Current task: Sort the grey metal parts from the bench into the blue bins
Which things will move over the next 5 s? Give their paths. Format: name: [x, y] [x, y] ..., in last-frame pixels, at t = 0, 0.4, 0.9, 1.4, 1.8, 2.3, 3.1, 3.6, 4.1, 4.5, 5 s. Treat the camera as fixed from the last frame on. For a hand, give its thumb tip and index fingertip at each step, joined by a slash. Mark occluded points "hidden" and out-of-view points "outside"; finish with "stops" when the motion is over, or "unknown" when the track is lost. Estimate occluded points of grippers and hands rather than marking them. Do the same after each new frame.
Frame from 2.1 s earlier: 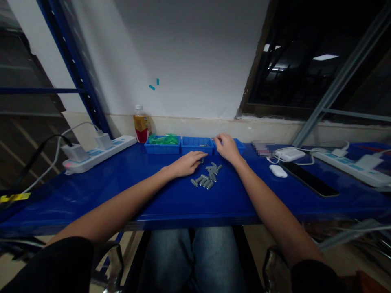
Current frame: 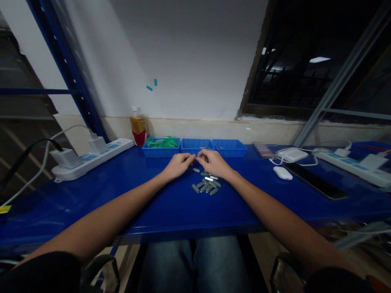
grey metal part: [195, 157] [204, 149] hidden hidden hidden hidden hidden hidden hidden hidden hidden
grey metal part: [196, 170] [197, 171] [193, 157] [196, 153] [203, 147] hidden hidden hidden hidden hidden hidden
grey metal part: hidden hidden hidden [203, 174] [203, 174] [195, 160] [196, 155] [210, 147] hidden hidden hidden
grey metal part: hidden hidden hidden hidden [207, 170] [207, 170] [207, 170] [205, 171] [197, 155] [197, 152] [204, 145]
left hand: [195, 157]/[193, 165] [195, 171]/[196, 170] [192, 154]/[190, 163] [193, 155]/[194, 158] [202, 171]/[201, 168] [194, 160]/[192, 164] [195, 157]/[195, 159] [203, 171]/[206, 170] [193, 155]/[194, 155] [196, 156]/[196, 157] [208, 172]/[210, 172]
right hand: [197, 159]/[198, 160] [207, 148]/[210, 148] [195, 160]/[196, 159] [196, 157]/[195, 155] [206, 147]/[207, 149] [203, 155]/[203, 152] [198, 157]/[197, 157] [211, 146]/[213, 147] [198, 159]/[198, 158] [198, 159]/[198, 159] [207, 145]/[208, 145]

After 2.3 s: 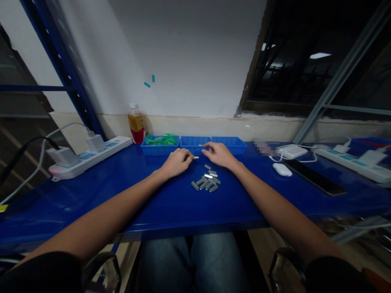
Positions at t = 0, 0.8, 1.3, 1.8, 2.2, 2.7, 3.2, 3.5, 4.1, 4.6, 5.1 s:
grey metal part: [195, 157] [196, 152] [210, 145] hidden hidden hidden hidden hidden hidden hidden hidden
grey metal part: [208, 167] [208, 167] [205, 168] [197, 152] [197, 149] [204, 142] hidden hidden hidden hidden hidden
grey metal part: hidden hidden hidden hidden hidden hidden [199, 170] [199, 170] [198, 154] [197, 154] [210, 142]
grey metal part: hidden hidden hidden hidden hidden hidden hidden hidden [206, 173] [206, 173] [200, 168]
left hand: [194, 157]/[192, 161] [195, 154]/[195, 156] [204, 168]/[206, 168] [193, 153]/[194, 153] [196, 153]/[196, 154] [208, 169]/[210, 169] [195, 170]/[197, 169] [195, 172]/[198, 167] [196, 156]/[197, 156] [198, 156]/[197, 160] [204, 166]/[202, 167]
right hand: [203, 152]/[203, 149] [198, 154]/[197, 154] [211, 144]/[213, 145] [198, 156]/[198, 155] [198, 156]/[198, 156] [207, 142]/[208, 143] [207, 163]/[205, 163] [203, 167]/[201, 168] [198, 155]/[201, 160] [200, 154]/[200, 155] [213, 141]/[213, 141]

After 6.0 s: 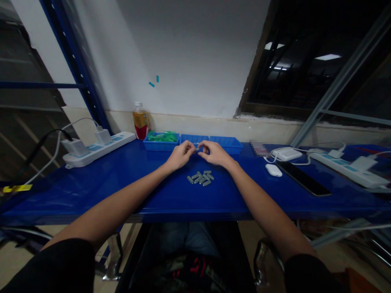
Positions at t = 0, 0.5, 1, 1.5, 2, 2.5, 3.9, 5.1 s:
grey metal part: [197, 149] [197, 146] [197, 145] [206, 142] hidden hidden hidden hidden
grey metal part: hidden hidden hidden hidden [200, 164] [195, 152] [195, 143] hidden
grey metal part: hidden hidden hidden hidden hidden hidden [199, 160] [195, 147]
left hand: [195, 149]/[195, 150] [195, 148]/[195, 147] [196, 148]/[195, 146] [208, 168]/[206, 163] [197, 163]/[198, 163] [193, 149]/[192, 156] [203, 162]/[203, 162] [194, 146]/[191, 152]
right hand: [200, 152]/[198, 148] [198, 151]/[197, 147] [198, 148]/[197, 148] [207, 143]/[207, 143] [205, 147]/[204, 144] [197, 153]/[196, 152] [200, 144]/[199, 146] [194, 150]/[194, 146]

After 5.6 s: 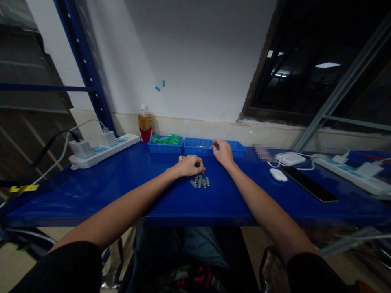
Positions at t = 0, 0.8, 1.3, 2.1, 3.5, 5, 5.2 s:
grey metal part: [202, 170] [198, 155] [200, 151] [213, 146] hidden hidden hidden
grey metal part: hidden [200, 174] [200, 174] [197, 166] [199, 151] hidden hidden
grey metal part: [196, 178] [196, 178] [196, 178] [196, 178] [196, 178] [196, 158] [196, 150]
left hand: [205, 168]/[202, 169] [197, 152]/[195, 159] [199, 155]/[200, 151] [197, 163]/[199, 164] [197, 150]/[196, 155] [193, 156]/[195, 158] [193, 150]/[195, 151]
right hand: [215, 145]/[212, 145] [200, 158]/[198, 153] [202, 152]/[200, 152] [213, 146]/[215, 147] [200, 152]/[199, 152] [204, 151]/[205, 146] [197, 157]/[196, 152]

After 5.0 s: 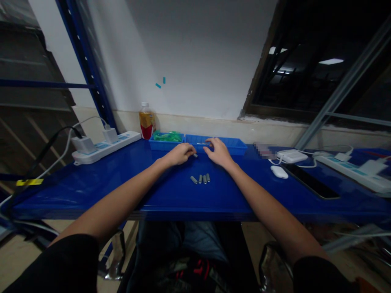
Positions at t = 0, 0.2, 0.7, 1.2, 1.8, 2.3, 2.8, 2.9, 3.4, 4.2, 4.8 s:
grey metal part: [195, 155] [196, 147] [198, 146] [207, 142] hidden hidden hidden hidden hidden hidden hidden
grey metal part: [194, 180] [194, 180] [194, 180] [194, 180] [196, 164] [195, 151] [197, 146] [197, 147] [214, 142] [210, 145] hidden
grey metal part: [200, 179] [200, 179] [200, 179] [200, 179] [200, 179] [200, 179] [200, 179] [200, 179] [203, 177] [199, 157] [198, 151]
left hand: [193, 154]/[195, 155] [193, 148]/[195, 148] [196, 148]/[196, 149] [195, 171]/[197, 166] [192, 164]/[192, 164] [193, 148]/[192, 155] [196, 148]/[196, 151] [197, 147]/[194, 154] [205, 177]/[206, 169] [199, 160]/[200, 161] [197, 148]/[197, 142]
right hand: [204, 148]/[205, 143] [197, 154]/[196, 149] [198, 149]/[198, 150] [207, 143]/[208, 147] [200, 151]/[201, 150] [195, 153]/[197, 153] [198, 149]/[198, 149] [198, 150]/[197, 147] [213, 142]/[213, 143] [211, 145]/[211, 145] [196, 154]/[197, 153]

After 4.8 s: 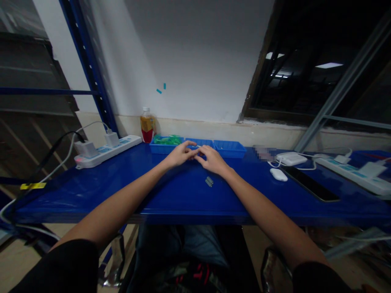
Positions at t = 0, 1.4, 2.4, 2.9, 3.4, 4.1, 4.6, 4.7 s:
grey metal part: [197, 154] [218, 160] [218, 163] [209, 144] hidden hidden hidden hidden
grey metal part: [208, 182] [208, 182] [208, 182] [208, 182] [201, 166] [194, 150] hidden hidden
grey metal part: [210, 180] [210, 180] [210, 180] [210, 180] [210, 180] [210, 180] [191, 159] [190, 156]
left hand: [197, 152]/[197, 146] [211, 163]/[213, 162] [219, 165]/[216, 162] [210, 145]/[210, 140] [210, 176]/[213, 175] [193, 149]/[191, 157] [193, 160]/[192, 162] [192, 156]/[191, 161]

